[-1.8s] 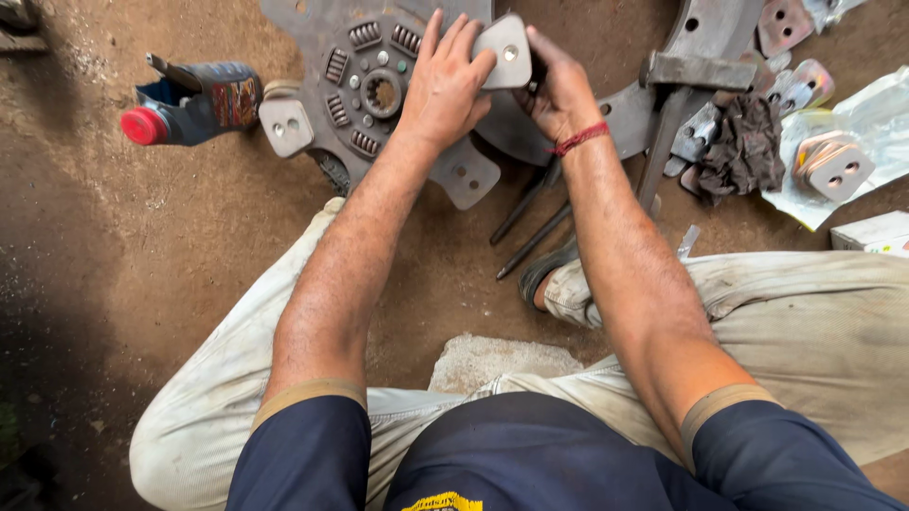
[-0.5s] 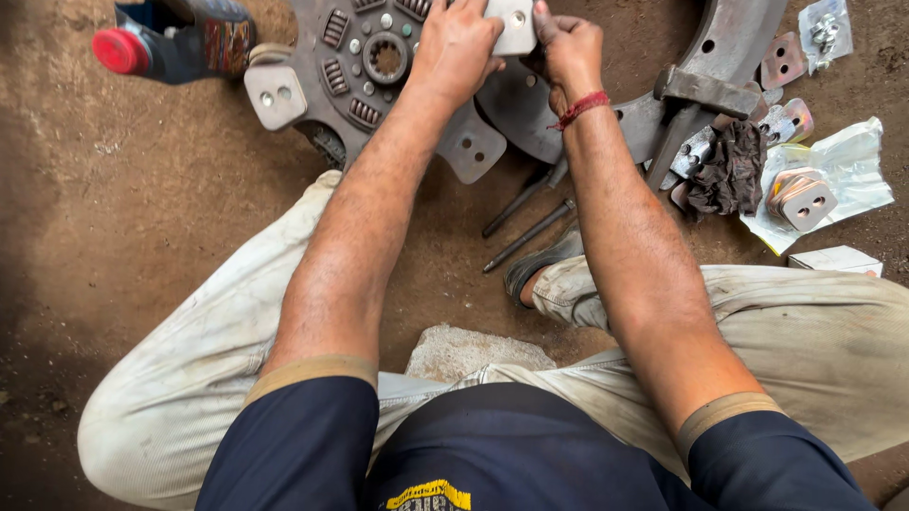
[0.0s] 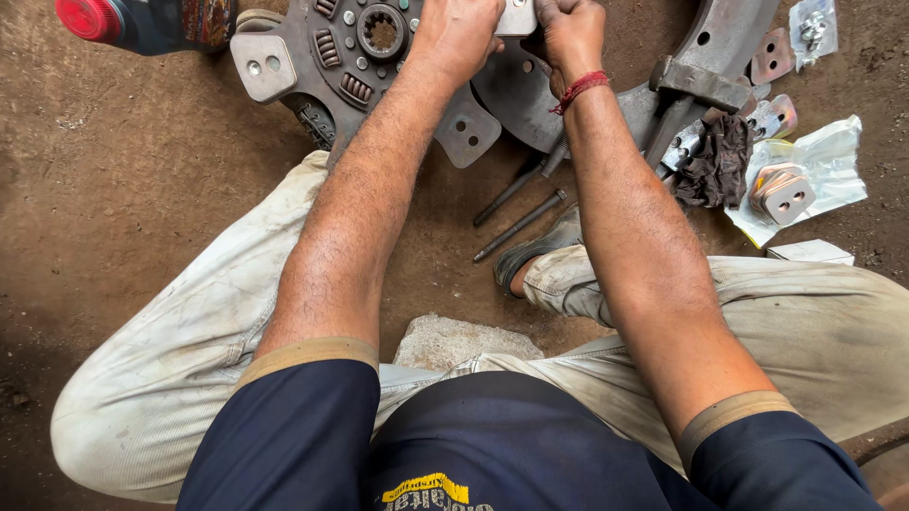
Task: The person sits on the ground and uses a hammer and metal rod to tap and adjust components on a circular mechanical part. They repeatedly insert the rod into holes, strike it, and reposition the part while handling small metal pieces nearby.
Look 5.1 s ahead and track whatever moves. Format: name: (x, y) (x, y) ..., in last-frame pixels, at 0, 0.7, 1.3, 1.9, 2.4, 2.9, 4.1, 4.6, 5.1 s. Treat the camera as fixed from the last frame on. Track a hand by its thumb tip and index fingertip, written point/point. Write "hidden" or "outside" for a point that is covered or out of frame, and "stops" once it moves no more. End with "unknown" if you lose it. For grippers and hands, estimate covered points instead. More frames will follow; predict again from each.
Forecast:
six-armed clutch disc with springs: (381, 31) (368, 43) (358, 51) (379, 93) (376, 87) (373, 80) (384, 4) stops
silver two-hole friction pad: (517, 16) (490, 21) (459, 23) hidden hidden hidden outside stops
right hand: outside/(530, 12) (501, 10)/outside (470, 20)/(471, 8) (494, 27)/(492, 37) unknown

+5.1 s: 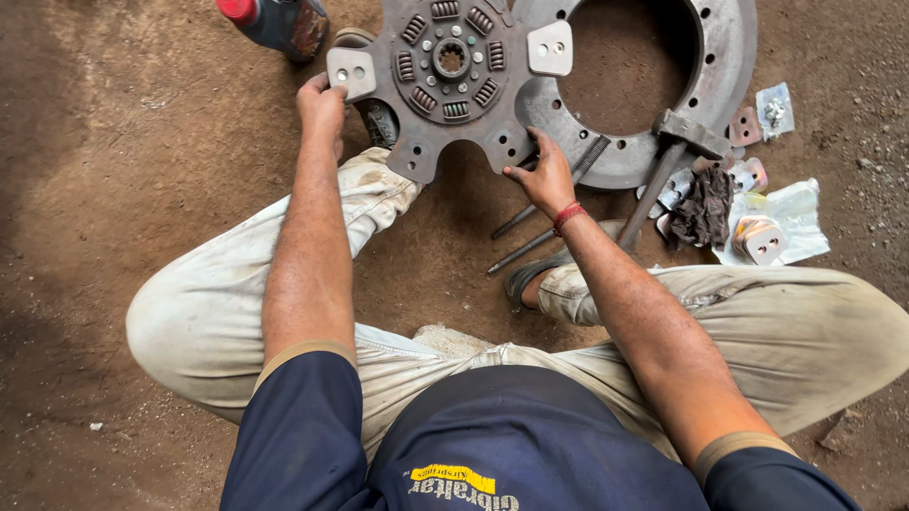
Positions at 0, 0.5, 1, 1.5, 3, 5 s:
hammer: (670, 159) (670, 159) (685, 158) (689, 153) (859, 77) (722, 51)
long hex-head bolt: (513, 221) (513, 221) (548, 200) (543, 198) outside hidden
left hand: (343, 88)/(338, 73) (360, 71)/(350, 48) (533, 213)/(533, 212) (536, 219)/(525, 220) outside unknown
right hand: (504, 171)/(531, 127) (593, 139)/(610, 124) (654, 184)/(684, 185) (652, 185)/(680, 183) (778, 134)/(760, 154) (692, 111)/(685, 129)

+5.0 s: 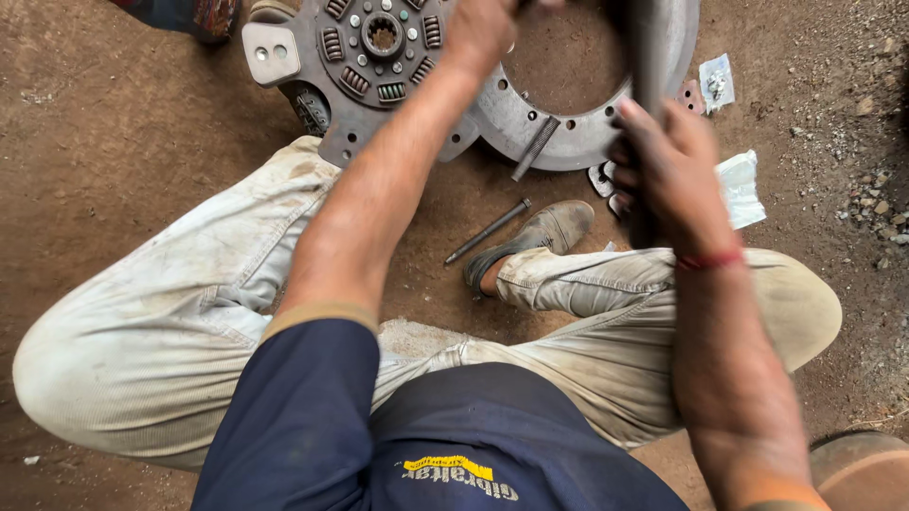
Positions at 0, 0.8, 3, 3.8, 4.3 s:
hammer: (648, 57) (643, 151) (634, 95) (611, 74) (596, 59)
long hex-head bolt: hidden (561, 85) (503, 130) stops
short metal punch rod: (535, 148) (535, 148) hidden (524, 6) (543, 41)
right hand: (628, 109)/(623, 127) (644, 190)/(658, 175) (618, 173)/(624, 170) (571, 184)/(577, 184) (567, 161)/(572, 159)

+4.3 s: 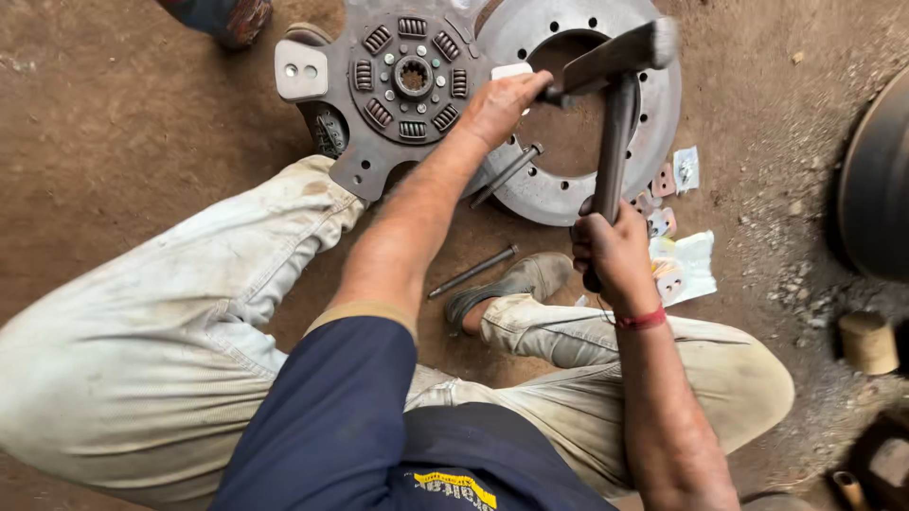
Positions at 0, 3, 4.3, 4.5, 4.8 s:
hammer: (618, 121) (588, 125) (544, 108) (539, 98) (621, 141)
short metal punch rod: (548, 94) hidden (514, 262) (514, 258) (551, 208)
left hand: (521, 95)/(547, 72) (510, 75)/(516, 71) (509, 280)/(508, 256) (512, 277)/(511, 249) (542, 223)/(535, 209)
right hand: (584, 208)/(588, 207) (583, 186)/(582, 188) (548, 101)/(536, 131) (549, 101)/(538, 131) (609, 144)/(614, 163)

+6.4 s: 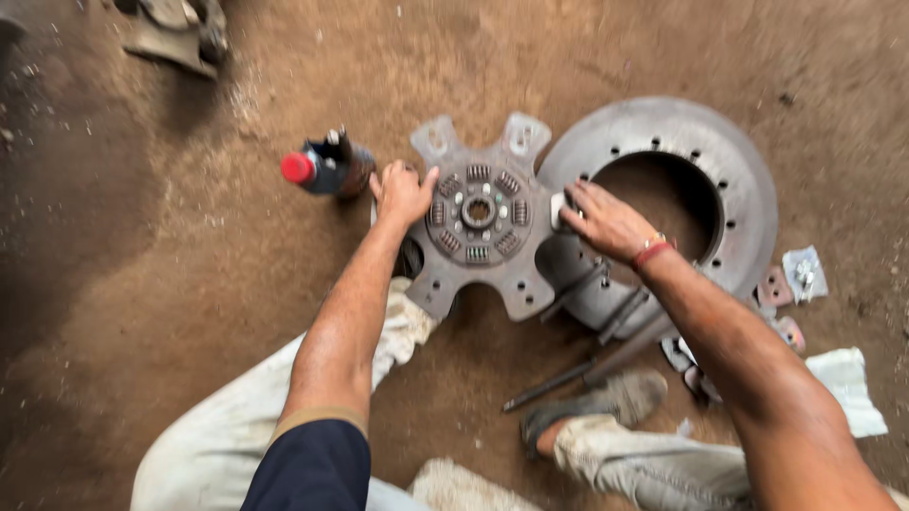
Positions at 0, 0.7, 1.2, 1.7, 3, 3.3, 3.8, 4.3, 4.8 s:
six-armed clutch disc with springs: (479, 212) (512, 325) (503, 253) (481, 230) (487, 219) stops
hammer: (632, 345) (632, 345) (632, 345) (632, 345) (678, 337) (672, 333) (761, 372) outside hidden
long hex-head bolt: (571, 292) (571, 292) (571, 292) (571, 292) (604, 286) (599, 270) (605, 196) (596, 205) (606, 207)
silver two-hole friction pad: (560, 212) (632, 334) (607, 251) (576, 231) (590, 228) stops
left hand: (437, 173)/(417, 182) (385, 256)/(429, 302) (394, 210)/(401, 233) (384, 202)/(376, 213) (597, 312)/(596, 307) (597, 293)/(593, 287) (620, 243)/(612, 227) (593, 245)/(592, 236) (591, 244)/(596, 234)
right hand: (583, 225)/(565, 207) (642, 319)/(638, 332) (620, 233)/(607, 248) (583, 210)/(574, 225) (650, 349)/(676, 364) (634, 352)/(642, 360) (715, 371)/(709, 388) outside (720, 446)/(692, 440)

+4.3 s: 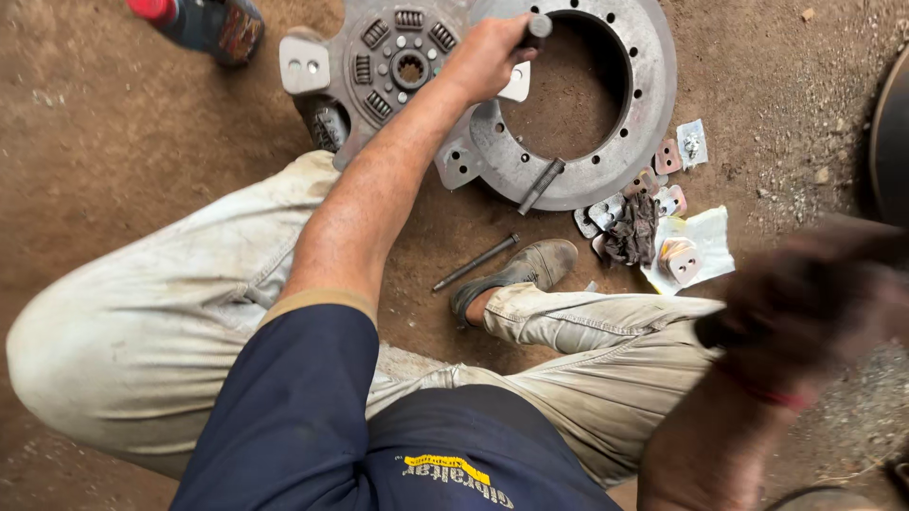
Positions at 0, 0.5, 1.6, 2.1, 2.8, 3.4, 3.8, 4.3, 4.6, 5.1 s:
hammer: (824, 277) hidden (659, 132) (643, 197) (651, 200) (654, 196) (677, 176) (648, 144) (626, 119) (577, 65)
long hex-head bolt: (533, 33) (537, 41) (580, 143) (552, 141) (524, 172) stops
short metal punch rod: (540, 186) (540, 186) (540, 186) (540, 186) (586, 197) (564, 151) (549, 117) (526, 68) (532, 66) (531, 40)
left hand: (534, 49)/(534, 37) (531, 56)/(537, 39) (571, 150)/(568, 144) (557, 173)/(555, 154) (599, 205)/(590, 183) unknown
right hand: (778, 236)/(751, 230) (650, 153)/(624, 173) (648, 207)/(644, 212) (634, 238)/(649, 230) (637, 234)/(652, 224) (642, 235)/(657, 226) (663, 215)/(661, 201) (703, 280)/(698, 270) (580, 236)/(580, 239) (583, 193)/(583, 193)

